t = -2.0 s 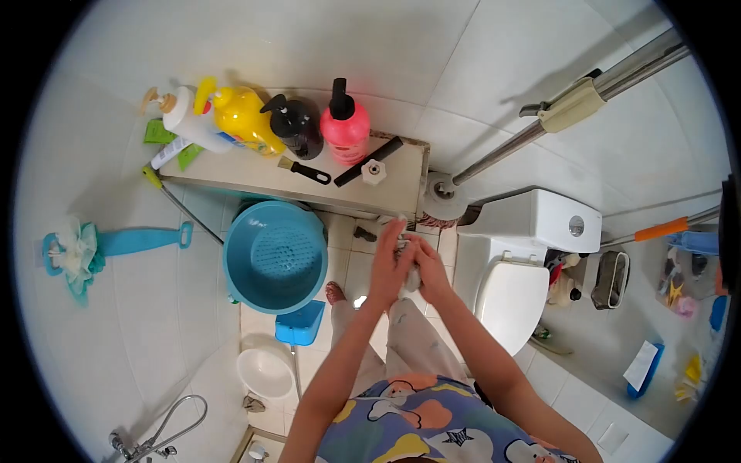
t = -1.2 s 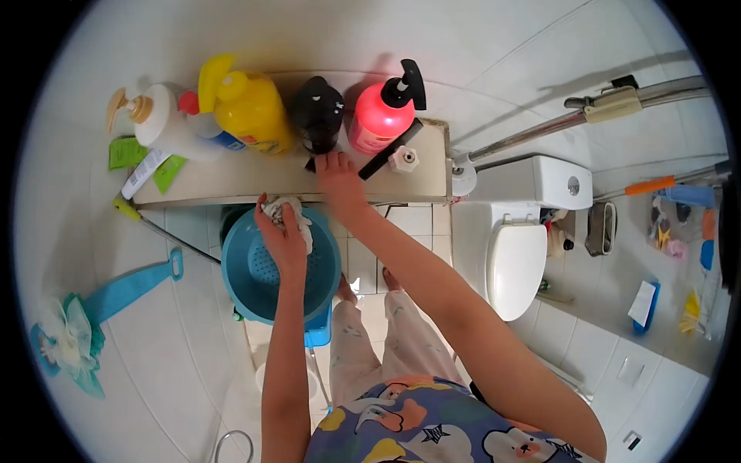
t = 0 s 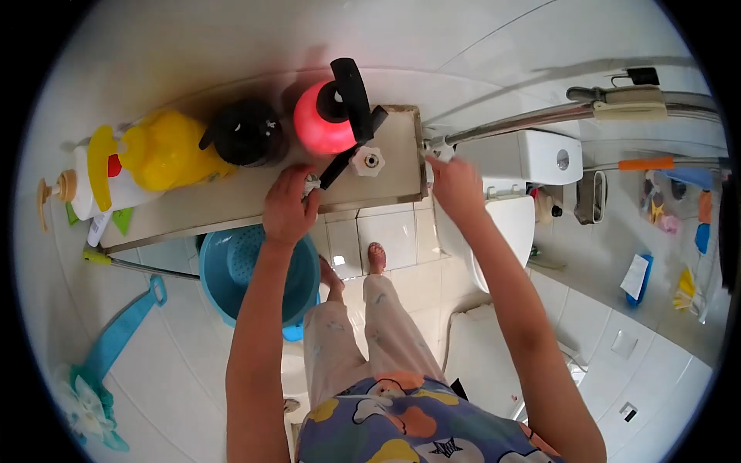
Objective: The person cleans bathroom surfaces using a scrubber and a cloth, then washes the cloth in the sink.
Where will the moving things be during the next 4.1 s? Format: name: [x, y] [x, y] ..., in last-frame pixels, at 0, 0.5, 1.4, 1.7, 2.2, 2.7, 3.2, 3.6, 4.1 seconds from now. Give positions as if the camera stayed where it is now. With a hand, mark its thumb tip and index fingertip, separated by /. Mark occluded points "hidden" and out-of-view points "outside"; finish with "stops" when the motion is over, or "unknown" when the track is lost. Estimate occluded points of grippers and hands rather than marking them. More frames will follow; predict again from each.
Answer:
white cleaning cloth: [310, 185] [311, 185] [312, 186] [311, 186] [311, 183] [313, 185] [309, 187] [349, 252] [386, 239]
small black-handled brush: [431, 157] [427, 140] [427, 151] [427, 149] [429, 145] [431, 156] [440, 218] [427, 179] hidden
left hand: [312, 190]/[311, 170] [314, 190]/[311, 170] [312, 188]/[311, 168] [312, 191]/[312, 169] [314, 190]/[312, 169] [315, 189]/[314, 168] [316, 188]/[306, 167] [358, 250]/[348, 236] [392, 238]/[382, 223]
right hand: [441, 171]/[429, 157] [438, 150]/[425, 138] [440, 146]/[427, 140] [439, 147]/[426, 140] [438, 139]/[426, 130] [444, 160]/[434, 152] [445, 229]/[438, 215] [436, 189]/[431, 175] [435, 198]/[431, 196]

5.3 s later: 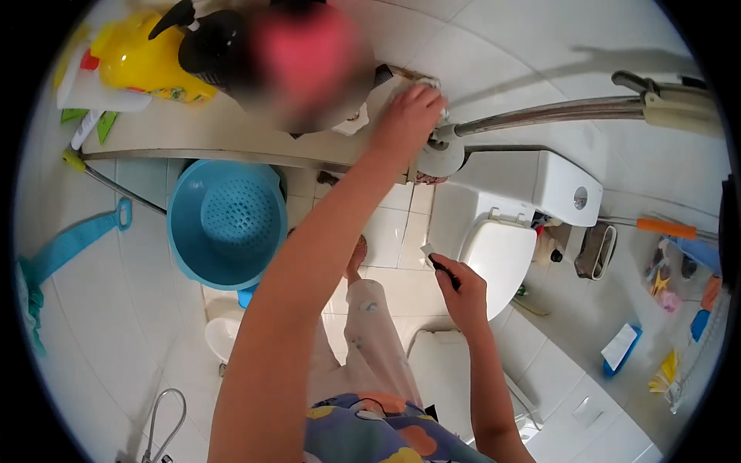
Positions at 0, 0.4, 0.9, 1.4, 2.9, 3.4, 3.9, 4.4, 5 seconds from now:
white cleaning cloth: [432, 90] [402, 148] [261, 149] [131, 162] [326, 252] [267, 218] [314, 156] stops
small black-handled brush: [443, 269] [438, 239] [400, 171] [274, 162] hidden [239, 127] stops
steel wool scrubber: [328, 178] [328, 178] [328, 178] [328, 178] [359, 214] [423, 220] [412, 117] [419, 110] [424, 150]
left hand: [435, 125]/[445, 108] [396, 178]/[413, 156] [254, 176]/[261, 152] [130, 174]/[131, 166] [323, 256]/[325, 251] [263, 217]/[257, 200] [309, 151]/[312, 135] [307, 151]/[311, 137] [310, 149]/[305, 141]
right hand: [441, 273]/[438, 257] [437, 251]/[434, 231] [398, 185]/[394, 158] [277, 177]/[257, 153] [369, 213]/[364, 205] [433, 209]/[437, 193] [431, 123]/[420, 107] [438, 122]/[425, 105] [427, 133]/[441, 129]

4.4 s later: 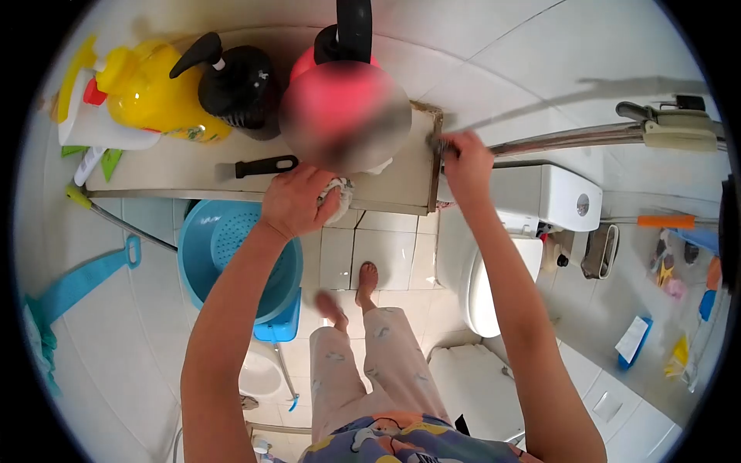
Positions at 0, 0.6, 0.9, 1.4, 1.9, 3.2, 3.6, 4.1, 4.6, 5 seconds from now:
steel wool scrubber: [440, 146] [446, 183] [444, 182] [442, 156] [432, 164] [441, 147] [440, 136] [448, 132] [452, 175] [438, 125]
right hand: [453, 152]/[440, 137] [444, 164]/[455, 158] [440, 167]/[448, 164] [449, 150]/[454, 148] [442, 152]/[446, 147] [443, 141]/[451, 140] [441, 137]/[449, 136] [453, 123]/[460, 119] [449, 188]/[451, 173] [445, 139]/[441, 128]

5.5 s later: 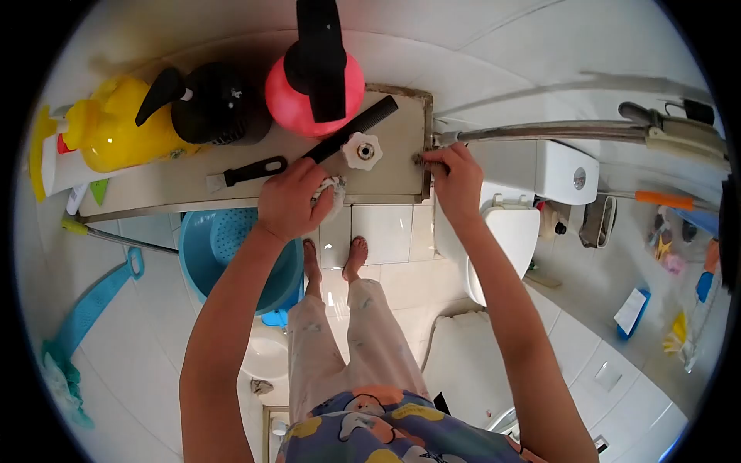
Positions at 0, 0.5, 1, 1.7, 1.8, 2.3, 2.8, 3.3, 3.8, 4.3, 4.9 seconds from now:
white cleaning cloth: [332, 194] [333, 195] [332, 194] [332, 193] [333, 193] [332, 191] [277, 194] [310, 154] [276, 215] [278, 207] [431, 204]
steel wool scrubber: [426, 162] [428, 110] [435, 137] [436, 132] [435, 127] [437, 123] [441, 146] [439, 153] [436, 137] [441, 105] [458, 210]
pink pump bottle: [314, 90] [314, 90] [314, 90] [314, 90] [314, 90] [314, 90] [314, 90] [315, 98] [282, 146] stops
left hand: [327, 189]/[322, 180] [328, 190]/[323, 181] [328, 188]/[323, 179] [328, 189]/[321, 181] [328, 190]/[321, 181] [329, 191]/[322, 180] [290, 175]/[258, 158] [329, 86]/[295, 61] [282, 156]/[249, 119] [282, 159]/[256, 105] [438, 201]/[420, 178]
right hand: [436, 156]/[430, 147] [439, 124]/[433, 115] [439, 131]/[439, 123] [436, 117]/[441, 116] [435, 108]/[440, 110] [436, 107]/[442, 108] [434, 135]/[437, 134] [434, 153]/[437, 150] [435, 134]/[435, 130] [435, 111]/[437, 109] [448, 191]/[450, 188]

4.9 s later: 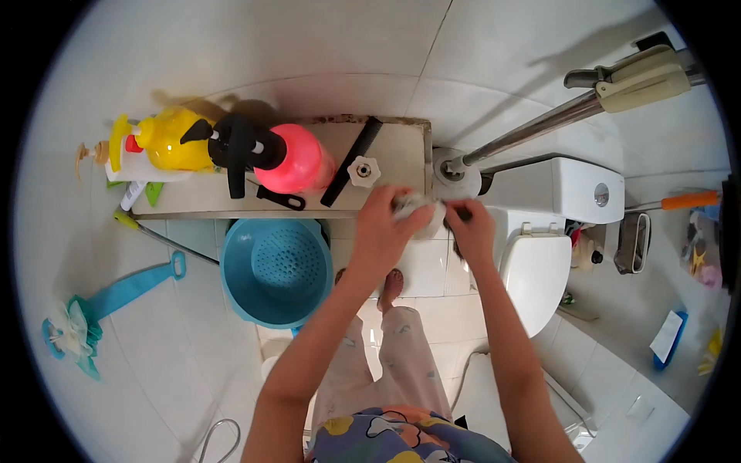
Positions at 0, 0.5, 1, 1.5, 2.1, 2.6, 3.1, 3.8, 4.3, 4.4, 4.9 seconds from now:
white cleaning cloth: [417, 212] [436, 168] [432, 159] [337, 261] [279, 221] [262, 243] [264, 238] [261, 239] [332, 278] [343, 274] [350, 114]
steel wool scrubber: [460, 226] [478, 296] [476, 291] [405, 164] [382, 114] [369, 116] [352, 111] [386, 112] [446, 169] [462, 181] [480, 230]
pink pump bottle: [292, 160] [292, 160] [292, 160] [292, 160] [285, 162] [265, 194] [277, 183] stops
left hand: [422, 208]/[407, 189] [432, 186]/[443, 173] [436, 182]/[447, 168] [324, 247]/[311, 225] [281, 174]/[257, 164] [257, 212]/[236, 198] [265, 199]/[245, 180] [264, 199]/[237, 170] [320, 249]/[313, 247] [330, 242]/[329, 244] [342, 140]/[335, 121]
right hand: [449, 207]/[451, 205] [475, 283]/[476, 279] [474, 276]/[477, 272] [400, 165]/[403, 155] [372, 135]/[362, 129] [367, 137]/[359, 131] [353, 133]/[346, 127] [391, 131]/[387, 127] [444, 145]/[438, 139] [462, 154]/[453, 149] [483, 208]/[473, 202]

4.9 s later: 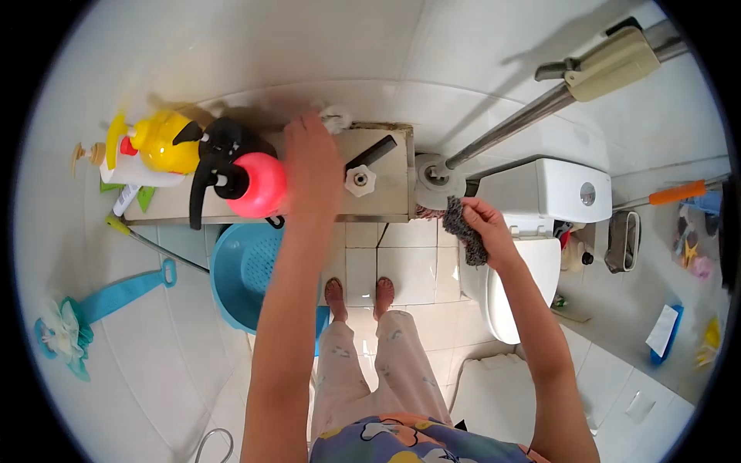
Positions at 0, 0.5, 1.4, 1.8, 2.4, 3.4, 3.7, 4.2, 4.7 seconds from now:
white cleaning cloth: [333, 119] [375, 137] [406, 130] [381, 185] [357, 194] [357, 198] stops
steel wool scrubber: [463, 229] [470, 246] [458, 224] [461, 229] [423, 175] [410, 181] [411, 155] [411, 178] [410, 135]
black comb: [365, 156] [365, 156] [365, 156] [342, 158] [365, 165] [353, 156] stops
white star-shaped knob: [360, 181] [360, 181] [360, 181] [360, 181] [338, 176] [309, 150] stops
left hand: [326, 144]/[319, 126] [405, 137]/[403, 134] [397, 139]/[401, 123] [409, 190]/[413, 178] [384, 197]/[387, 184] [342, 224]/[352, 200] stops
right hand: [465, 207]/[456, 203] [474, 227]/[466, 224] [461, 203]/[453, 199] [466, 205]/[458, 202] [420, 175]/[423, 163] [417, 173]/[413, 171] [413, 155]/[411, 154] [414, 172]/[413, 170] [415, 144]/[416, 139]

